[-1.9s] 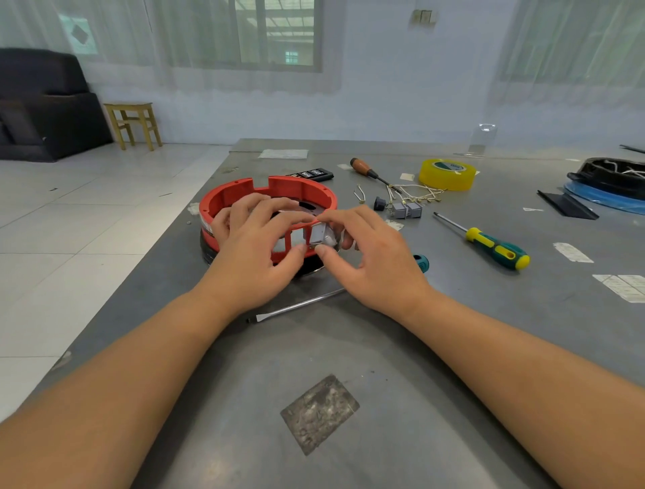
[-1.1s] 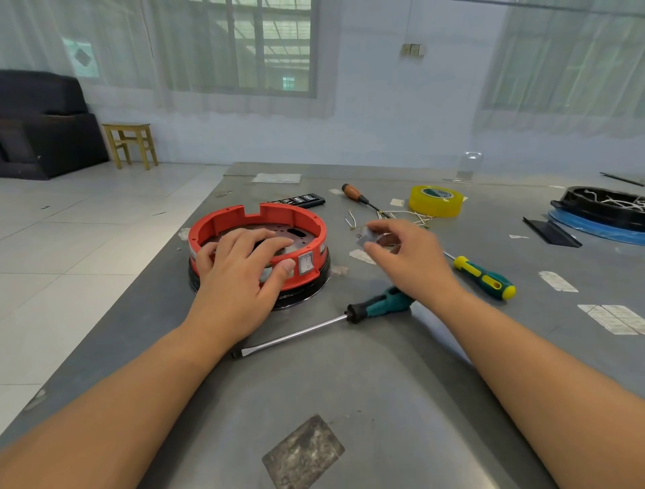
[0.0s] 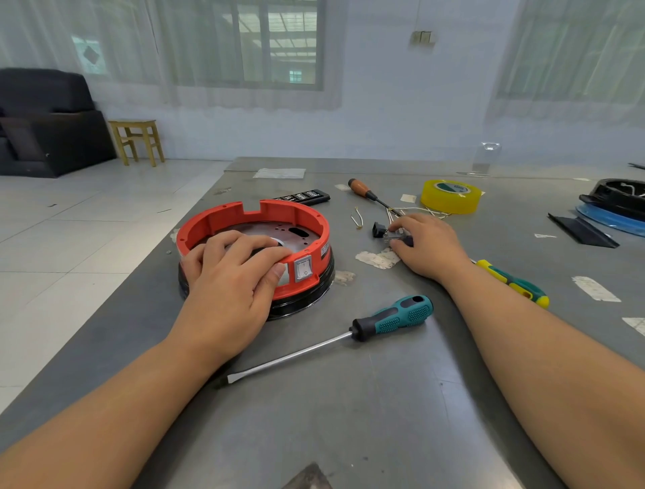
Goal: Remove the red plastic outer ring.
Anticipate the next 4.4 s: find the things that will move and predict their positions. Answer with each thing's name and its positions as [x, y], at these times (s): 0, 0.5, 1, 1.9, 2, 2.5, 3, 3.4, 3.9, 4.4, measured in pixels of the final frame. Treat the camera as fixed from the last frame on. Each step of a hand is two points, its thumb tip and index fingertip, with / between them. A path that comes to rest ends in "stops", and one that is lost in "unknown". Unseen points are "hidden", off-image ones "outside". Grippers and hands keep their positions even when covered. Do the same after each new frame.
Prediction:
teal-handled flathead screwdriver: [350, 334] [350, 334] [350, 334] [380, 302] [388, 291] [389, 290] [387, 293] [390, 295] [385, 286] [374, 272]
left hand: [275, 264]/[288, 252] [273, 264]/[285, 253] [261, 271]/[280, 251] [271, 262]/[271, 265] [267, 261]/[271, 264] [271, 267]/[275, 262] [266, 268]/[275, 259] stops
right hand: [391, 241]/[389, 229] [394, 241]/[393, 227] [433, 236]/[409, 226] [383, 301]/[385, 299] [391, 288]/[394, 292] [394, 288]/[393, 291] [391, 288]/[405, 309] [387, 299]/[404, 292] [389, 290]/[400, 294] [377, 269]/[395, 280]

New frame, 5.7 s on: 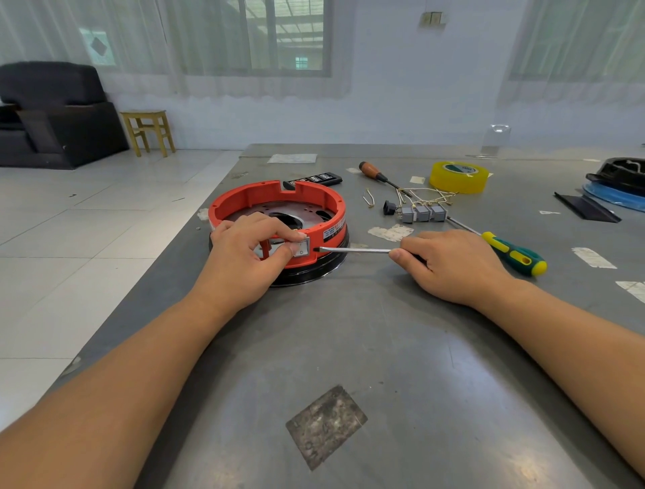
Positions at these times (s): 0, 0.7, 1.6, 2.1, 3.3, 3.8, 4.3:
teal-handled flathead screwdriver: [392, 251] [387, 250] [385, 250] [380, 240] [370, 234] [371, 240] [365, 241]
right hand: [394, 250]/[416, 262] [389, 248]/[407, 260] [388, 246]/[410, 258] [382, 234]/[414, 249] [371, 226]/[393, 232] [372, 235]/[386, 239] [363, 235]/[380, 242]

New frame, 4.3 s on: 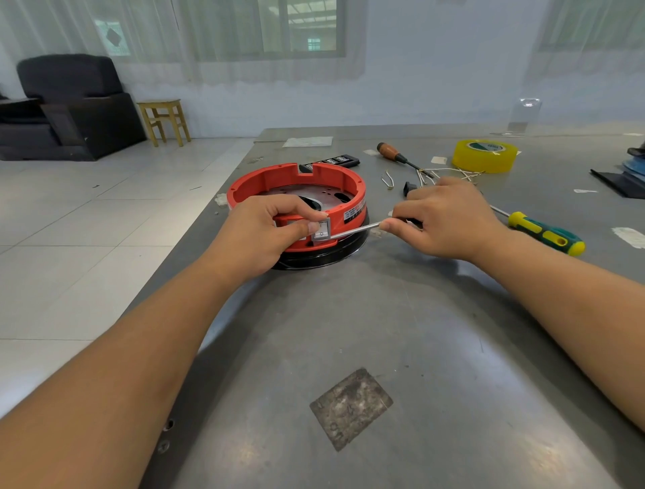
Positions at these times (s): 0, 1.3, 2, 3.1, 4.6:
teal-handled flathead screwdriver: [386, 223] [388, 222] [405, 229] [353, 280] [353, 280]
small gray switch: [321, 229] [321, 229] [321, 229] [321, 229] [403, 187]
left hand: [312, 222]/[323, 214] [317, 226]/[326, 216] [317, 222]/[325, 212] [322, 223]/[317, 205] [325, 233]/[322, 203]
right hand: [385, 216]/[402, 224] [382, 221]/[398, 219] [403, 227]/[421, 232] [327, 245]/[346, 226] [393, 199]/[401, 177]

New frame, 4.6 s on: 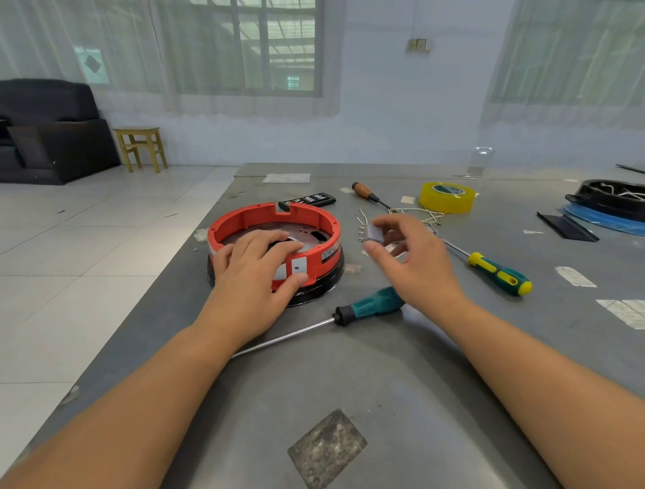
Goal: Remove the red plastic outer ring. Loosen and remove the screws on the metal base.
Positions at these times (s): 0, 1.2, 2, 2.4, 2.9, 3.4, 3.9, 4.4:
round metal base with red plastic ring: [275, 250] [279, 246] [278, 246] [278, 247] [280, 250] [279, 248] [315, 224] [328, 224]
teal-handled flathead screwdriver: [335, 319] [335, 319] [335, 319] [338, 319] [419, 257] [426, 257] [495, 263] [495, 263]
left hand: [303, 274]/[300, 245] [299, 267]/[297, 254] [298, 267]/[297, 254] [293, 272]/[287, 254] [295, 278]/[282, 252] [294, 292]/[276, 257] [295, 295]/[286, 272] [302, 294]/[296, 264]
right hand: [366, 244]/[372, 224] [379, 242]/[385, 219] [394, 226]/[393, 216] [344, 324]/[337, 302] [413, 261]/[414, 259] [425, 259]/[433, 258] [388, 232]/[389, 222] [391, 240]/[385, 239]

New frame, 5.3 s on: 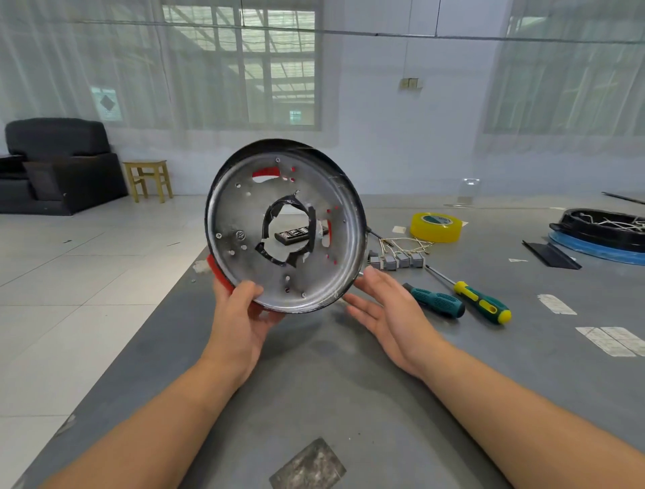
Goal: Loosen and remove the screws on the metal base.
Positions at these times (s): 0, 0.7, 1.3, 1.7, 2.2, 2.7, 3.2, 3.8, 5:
round metal base with red plastic ring: [286, 227] [289, 233] [293, 231] [293, 232] [295, 231] [290, 228] [275, 222] [257, 219] [276, 213]
teal-handled flathead screwdriver: [415, 292] [415, 292] [425, 302] [458, 309] [454, 307] stops
yellow and green screwdriver: [471, 294] [471, 294] [471, 294] [471, 294] [466, 290] [467, 277] [347, 284] [329, 324] [332, 323]
left hand: [259, 290]/[250, 256] [290, 300]/[292, 290] [289, 297]/[288, 285] [289, 297]/[288, 286] [289, 292]/[286, 282] [284, 286]/[278, 276] [267, 275]/[265, 269] [258, 273]/[261, 271] [262, 272]/[255, 261]
right hand: [363, 270]/[362, 268] [363, 278]/[366, 266] [431, 309]/[425, 302] [470, 321]/[466, 316] [475, 281]/[475, 286] [464, 276]/[468, 288] [342, 271]/[337, 287] [318, 311]/[309, 317] [322, 313]/[314, 319]

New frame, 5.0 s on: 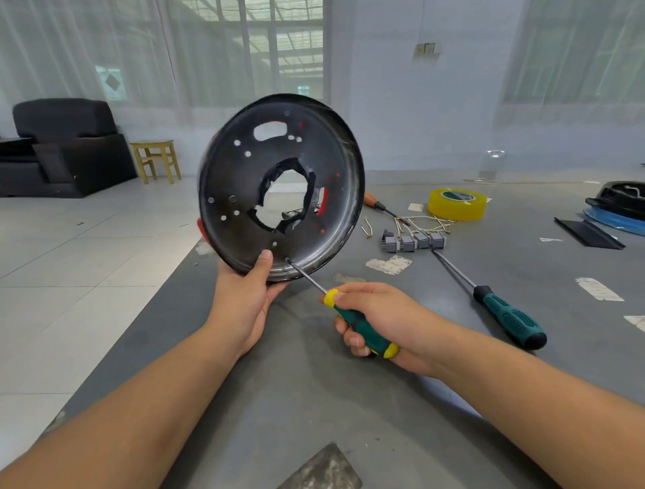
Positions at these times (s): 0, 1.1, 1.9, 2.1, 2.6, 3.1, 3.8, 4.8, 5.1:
round metal base with red plastic ring: [281, 189] [288, 189] [289, 199] [287, 201] [273, 206] [261, 209] stops
yellow and green screwdriver: [344, 311] [345, 304] [338, 302] [337, 298] [342, 278] [320, 251] [318, 257] [326, 279] [326, 280]
left hand: [267, 254]/[259, 242] [271, 257]/[260, 241] [269, 260]/[252, 242] [268, 260]/[250, 241] [262, 263]/[245, 250] [256, 267]/[245, 254] [256, 268]/[245, 257] [249, 268]/[237, 255] [248, 268]/[236, 255]
right hand: [333, 301]/[324, 306] [338, 294]/[309, 306] [343, 313]/[326, 274] [325, 292]/[308, 254] [348, 265]/[357, 250] [328, 214]/[352, 226] [333, 251]/[336, 230] [351, 269]/[351, 249] [355, 264]/[357, 251]

